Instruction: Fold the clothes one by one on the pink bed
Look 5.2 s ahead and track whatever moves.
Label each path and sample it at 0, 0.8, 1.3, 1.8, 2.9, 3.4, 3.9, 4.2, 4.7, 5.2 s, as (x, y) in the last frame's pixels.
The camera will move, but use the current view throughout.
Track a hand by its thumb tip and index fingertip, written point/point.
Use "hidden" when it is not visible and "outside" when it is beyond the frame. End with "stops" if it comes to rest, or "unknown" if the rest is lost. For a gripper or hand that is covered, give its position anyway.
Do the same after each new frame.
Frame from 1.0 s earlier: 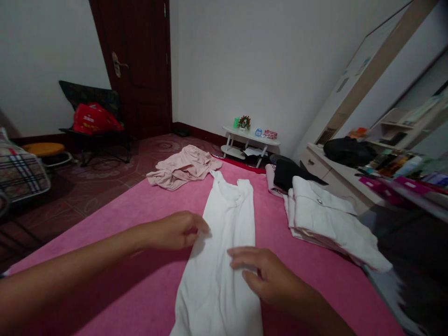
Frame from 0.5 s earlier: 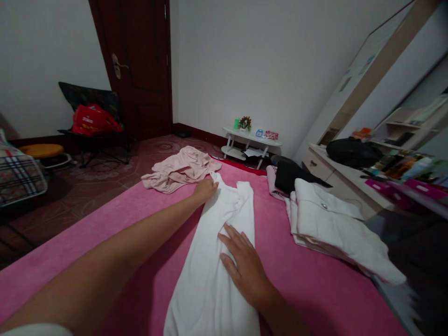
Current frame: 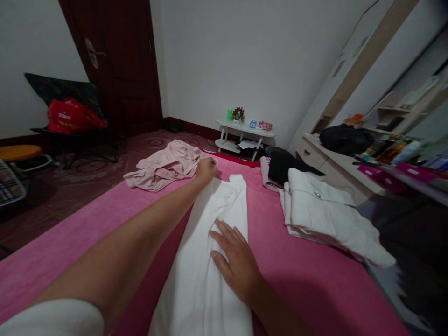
white tank top: (209, 250) (209, 259) (214, 251) (213, 249) (203, 282) (211, 256) (214, 256) (219, 239) (222, 244) (216, 237)
left hand: (214, 168)/(214, 167) (223, 192)/(223, 182) (209, 181)/(204, 169) unknown
right hand: (214, 252)/(208, 234) (214, 254)/(207, 236) (238, 194)/(245, 186) (237, 178)/(239, 179) unknown

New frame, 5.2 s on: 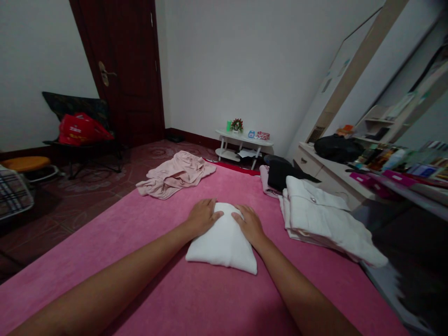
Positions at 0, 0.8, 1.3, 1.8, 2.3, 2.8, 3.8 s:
white tank top: (223, 239) (230, 212) (229, 214) (230, 213) (229, 212) (228, 201) (318, 199)
left hand: (222, 213)/(219, 200) (223, 231)/(226, 228) (235, 206)/(236, 194) (228, 218)/(228, 205) (221, 218)/(211, 205) (242, 246)/(254, 245) (235, 242)/(247, 246)
right hand: (234, 212)/(234, 205) (257, 234)/(245, 227) (232, 198)/(233, 191) (242, 208)/(240, 202) (240, 210)/(252, 205) (225, 208)/(233, 203) (331, 222)/(320, 201)

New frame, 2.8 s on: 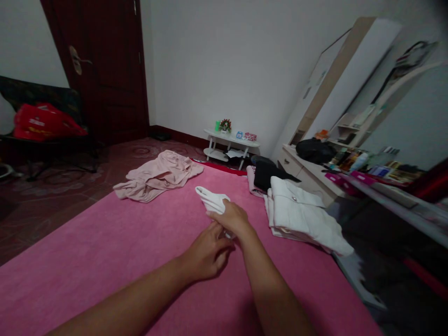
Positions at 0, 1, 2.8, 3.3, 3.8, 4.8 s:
white tank top: (214, 203) (298, 198) (298, 205) stops
light pink T-shirt: (159, 175) (159, 175) (159, 175) (162, 171) (212, 237) (220, 239)
left hand: (227, 247)/(239, 245) (220, 243)/(232, 247) (191, 203)/(194, 193) (153, 186)/(146, 186) (249, 333)/(273, 320) (195, 209)/(192, 202)
right hand: (211, 210)/(219, 204) (308, 219)/(300, 200) (226, 217)/(227, 208) (226, 217)/(226, 209) (241, 209)/(235, 210) (237, 212)/(234, 212)

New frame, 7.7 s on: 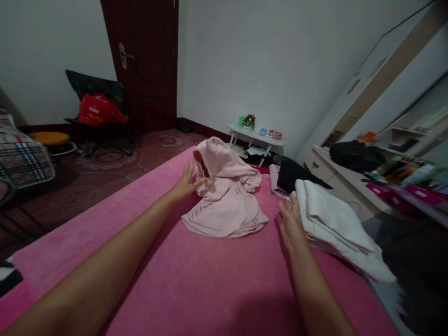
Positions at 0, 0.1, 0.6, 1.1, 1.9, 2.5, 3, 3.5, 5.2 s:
light pink T-shirt: (225, 193) (225, 199) (227, 198) (229, 192) (208, 258) (210, 249) (209, 245) (236, 222) (227, 247)
left hand: (207, 178)/(204, 164) (202, 183)/(200, 169) (215, 212)/(215, 203) (205, 209)/(211, 213) (204, 193)/(211, 184) (200, 165)/(199, 169) (206, 163)/(210, 166) (194, 117)/(198, 110) (205, 255)/(215, 244)
right hand: (277, 200)/(287, 192) (257, 210)/(263, 198) (265, 225)/(253, 212) (261, 212)/(253, 210) (245, 222)/(243, 217) (265, 206)/(276, 196) (253, 201)/(255, 195) (330, 167)/(327, 175) (284, 305)/(263, 272)

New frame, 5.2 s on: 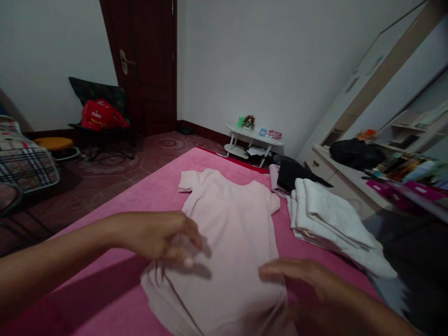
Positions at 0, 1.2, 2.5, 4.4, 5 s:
left hand: (206, 252)/(216, 242) (226, 225)/(229, 213) (223, 191)/(223, 188) (231, 199)/(230, 193) (232, 200)/(230, 193)
right hand: (283, 298)/(262, 268) (233, 205)/(230, 195) (243, 200)/(248, 195) (268, 197)/(278, 189) (239, 199)/(242, 192)

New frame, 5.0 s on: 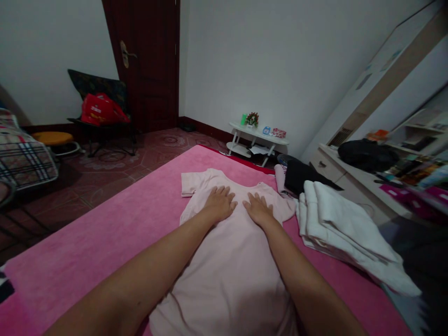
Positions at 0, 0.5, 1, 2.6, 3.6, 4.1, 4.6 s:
light pink T-shirt: (231, 246) (226, 252) (226, 259) (234, 222) (233, 220) (234, 220) (231, 222)
left hand: (237, 202)/(235, 194) (225, 203)/(226, 192) (183, 218)/(195, 208) (198, 204)/(196, 195) (223, 203)/(225, 193) (197, 207)/(201, 193) (179, 208)/(164, 220)
right hand: (244, 201)/(248, 193) (240, 209)/(240, 198) (267, 262)/(255, 242) unknown

